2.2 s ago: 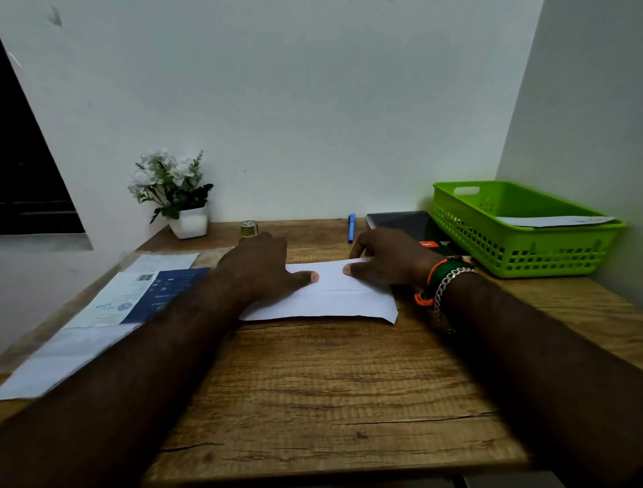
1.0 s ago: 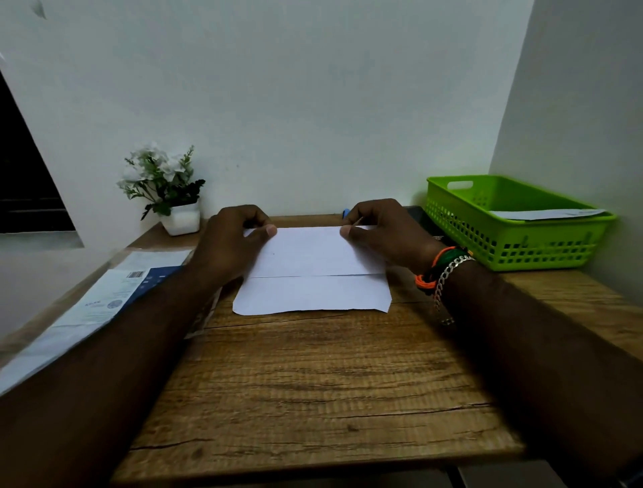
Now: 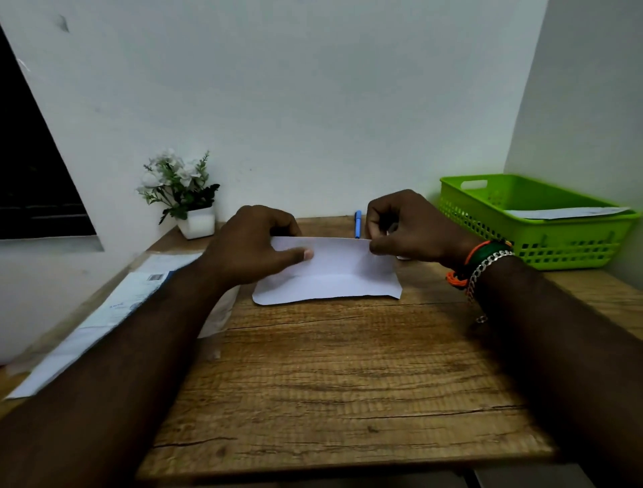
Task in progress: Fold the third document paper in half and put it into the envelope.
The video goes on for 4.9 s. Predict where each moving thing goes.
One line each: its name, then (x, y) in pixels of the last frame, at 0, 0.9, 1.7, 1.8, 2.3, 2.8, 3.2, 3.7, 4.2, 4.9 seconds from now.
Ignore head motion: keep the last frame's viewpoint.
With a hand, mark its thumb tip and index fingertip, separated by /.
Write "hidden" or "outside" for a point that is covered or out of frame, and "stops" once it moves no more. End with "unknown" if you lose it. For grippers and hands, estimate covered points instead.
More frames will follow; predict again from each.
white paper sheet: (328, 271) (336, 274) (321, 276) (328, 276) (340, 275) (340, 283) (326, 266) (329, 265) (332, 279) (333, 284)
long white envelope: (62, 352) (62, 352) (62, 352) (62, 352) (62, 352) (62, 352) (62, 352) (62, 352) (62, 352) outside
left hand: (312, 250)/(301, 248) (319, 283)/(312, 271) (302, 259)/(274, 268) (322, 266)/(295, 271) (328, 271)/(299, 275) (334, 276)/(307, 264) (330, 233)/(329, 239) (280, 240)/(276, 251) (289, 263)/(289, 262) (101, 366)/(111, 313)
right hand: (376, 248)/(380, 242) (360, 270)/(353, 263) (346, 264)/(339, 258) (344, 263)/(337, 258) (385, 250)/(389, 254) (353, 270)/(364, 267) (346, 239)/(354, 241) (369, 238)/(378, 243) (369, 266)/(370, 265) (178, 329)/(166, 317)

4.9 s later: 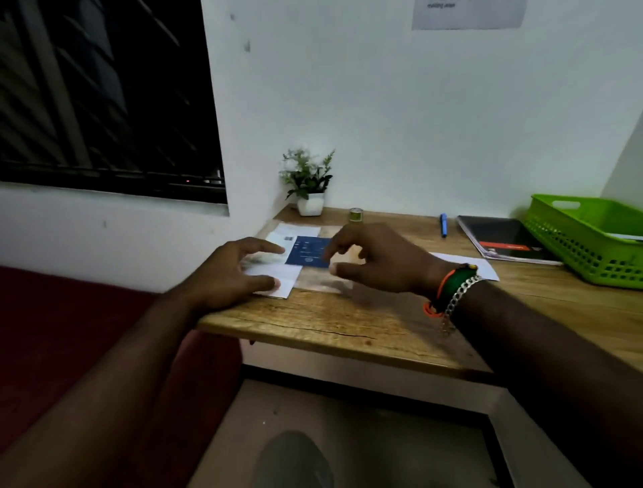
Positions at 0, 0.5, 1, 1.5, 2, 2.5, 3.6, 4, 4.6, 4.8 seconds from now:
long white envelope: (277, 272) (255, 274) (254, 272) (249, 247) (357, 192) (418, 244) (429, 232) (434, 230) stops
left hand: (277, 284)/(283, 252) (236, 258)/(259, 252) (233, 230)/(259, 247) (196, 223)/(208, 204) (343, 115)/(352, 89) (464, 210)/(471, 175) (446, 264)/(459, 183) (447, 262)/(458, 181) (444, 263)/(453, 201) (445, 264)/(452, 205)
right hand: (336, 267)/(327, 258) (274, 298)/(270, 285) (270, 283)/(274, 280) (267, 220)/(278, 247) (405, 134)/(398, 129) (452, 218)/(441, 219) (454, 227)/(447, 231) (454, 227)/(445, 230) (461, 223)/(449, 223) (455, 224)/(449, 223)

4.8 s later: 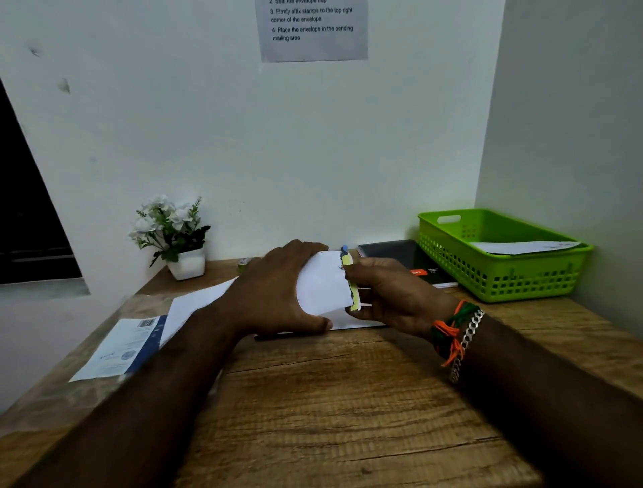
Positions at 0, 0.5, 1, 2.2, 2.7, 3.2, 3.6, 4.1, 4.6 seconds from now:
white paper sheet: (344, 321) (344, 321) (344, 321) (351, 317) (383, 236) (377, 256) (376, 268) (378, 270) (384, 275)
long white envelope: (309, 288) (310, 296) (301, 300) (281, 286) (263, 268) (262, 267) (265, 271) (268, 272) (270, 278)
left hand: (332, 325)/(330, 249) (330, 332)/(328, 260) (317, 330)/(321, 263) (295, 321)/(296, 249) (278, 302)/(274, 233) (280, 300)/(275, 231) (284, 305)/(279, 235) (286, 306)/(282, 236) (283, 312)/(285, 238)
right hand: (337, 271)/(331, 271) (351, 297)/(336, 284) (345, 292)/(343, 282) (369, 314)/(378, 305) (420, 231)/(419, 222) (408, 250)/(405, 239) (405, 260)/(401, 252) (409, 259)/(404, 251) (411, 260)/(404, 251)

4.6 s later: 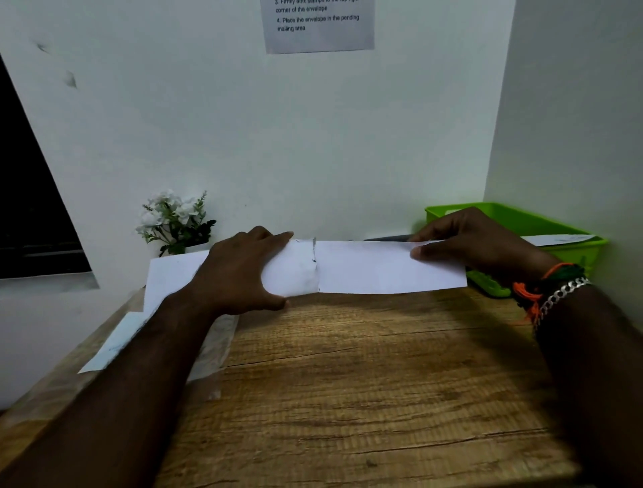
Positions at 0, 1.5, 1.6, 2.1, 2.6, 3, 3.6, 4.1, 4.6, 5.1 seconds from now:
long white envelope: (275, 272) (284, 273) (288, 272) (200, 281) (196, 281) (200, 280) (198, 288) (194, 283) (196, 286) (176, 300)
left hand: (289, 306)/(290, 232) (294, 307)/(306, 235) (298, 308)/(312, 234) (305, 312)/(298, 253) (305, 318)/(297, 258) (308, 322)/(302, 260) (312, 320)/(311, 257) (303, 319)/(309, 255) (308, 321)/(323, 253) (311, 319)/(307, 268)
right hand: (418, 253)/(411, 245) (422, 251)/(416, 243) (419, 253)/(414, 246) (420, 259)/(414, 254) (413, 256)/(408, 254) (409, 253)/(403, 248) (401, 254)/(394, 247) (411, 252)/(402, 244) stops

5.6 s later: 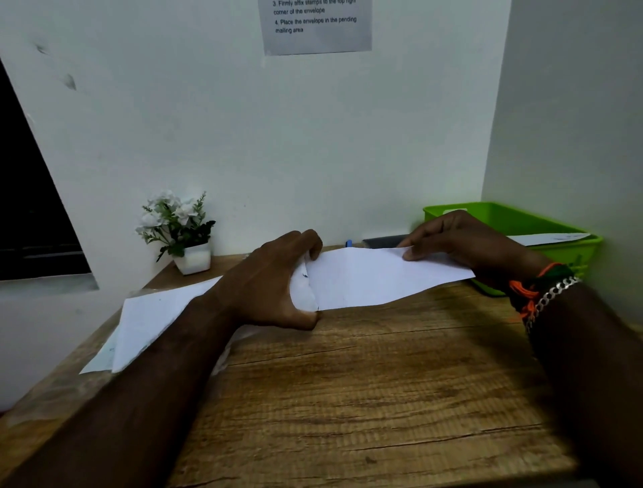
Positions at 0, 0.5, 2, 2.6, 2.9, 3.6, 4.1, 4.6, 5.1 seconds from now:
white paper sheet: (384, 275) (377, 277) (349, 283) (338, 284) (354, 258) hidden hidden hidden hidden
long white envelope: (176, 307) (173, 310) (197, 304) (196, 303) (315, 276) (315, 266) (316, 272) (318, 276) (322, 279)
left hand: (320, 318)/(317, 260) (319, 318)/(335, 242) (341, 321)/(349, 240) (342, 315)/(346, 231) (333, 320)/(325, 230) (324, 302)/(322, 235) (331, 309)/(330, 226) (336, 310)/(330, 215) (338, 314)/(335, 222)
right hand: (409, 256)/(402, 250) (402, 256)/(394, 251) (355, 269)/(357, 266) (339, 279)/(349, 283) (354, 261)/(359, 264) (362, 255)/(366, 245) (373, 243)/(374, 244) (366, 239)/(371, 251) (353, 267)/(354, 257)

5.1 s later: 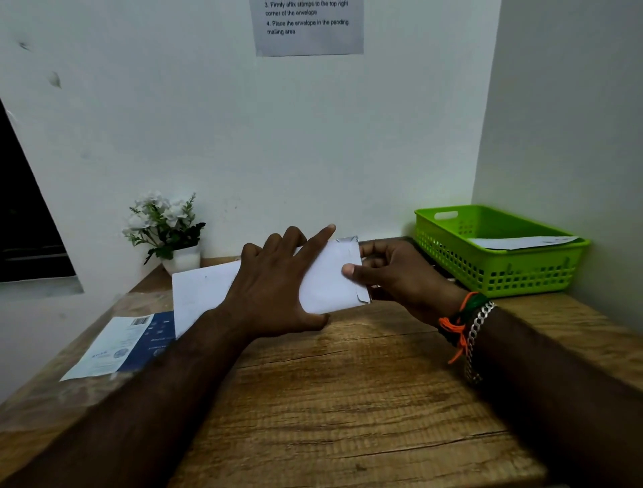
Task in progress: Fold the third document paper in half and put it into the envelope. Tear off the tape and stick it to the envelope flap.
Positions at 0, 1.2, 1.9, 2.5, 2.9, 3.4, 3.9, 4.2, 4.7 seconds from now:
long white envelope: (313, 282) (324, 213) (296, 248) (302, 269) (295, 298) (292, 311) (302, 306) stops
small tape roll: (240, 264) (240, 264) (240, 264) (240, 264) (240, 264) (240, 264) (246, 260) (260, 250) (316, 268)
left hand: (329, 318)/(326, 225) (330, 223)/(333, 231) (245, 239)/(258, 227) (231, 268)/(235, 271) (219, 301)/(216, 301) (217, 318)/(212, 306) (253, 265)/(242, 253) (265, 256)/(271, 247) (318, 290)/(320, 232)
right hand: (344, 270)/(346, 260) (323, 244)/(341, 244) (369, 265)/(378, 255) (371, 265)/(373, 268) (363, 286)/(372, 287) (360, 297)/(367, 293) (365, 269)/(367, 273) (358, 268)/(361, 275) (327, 267)/(322, 261)

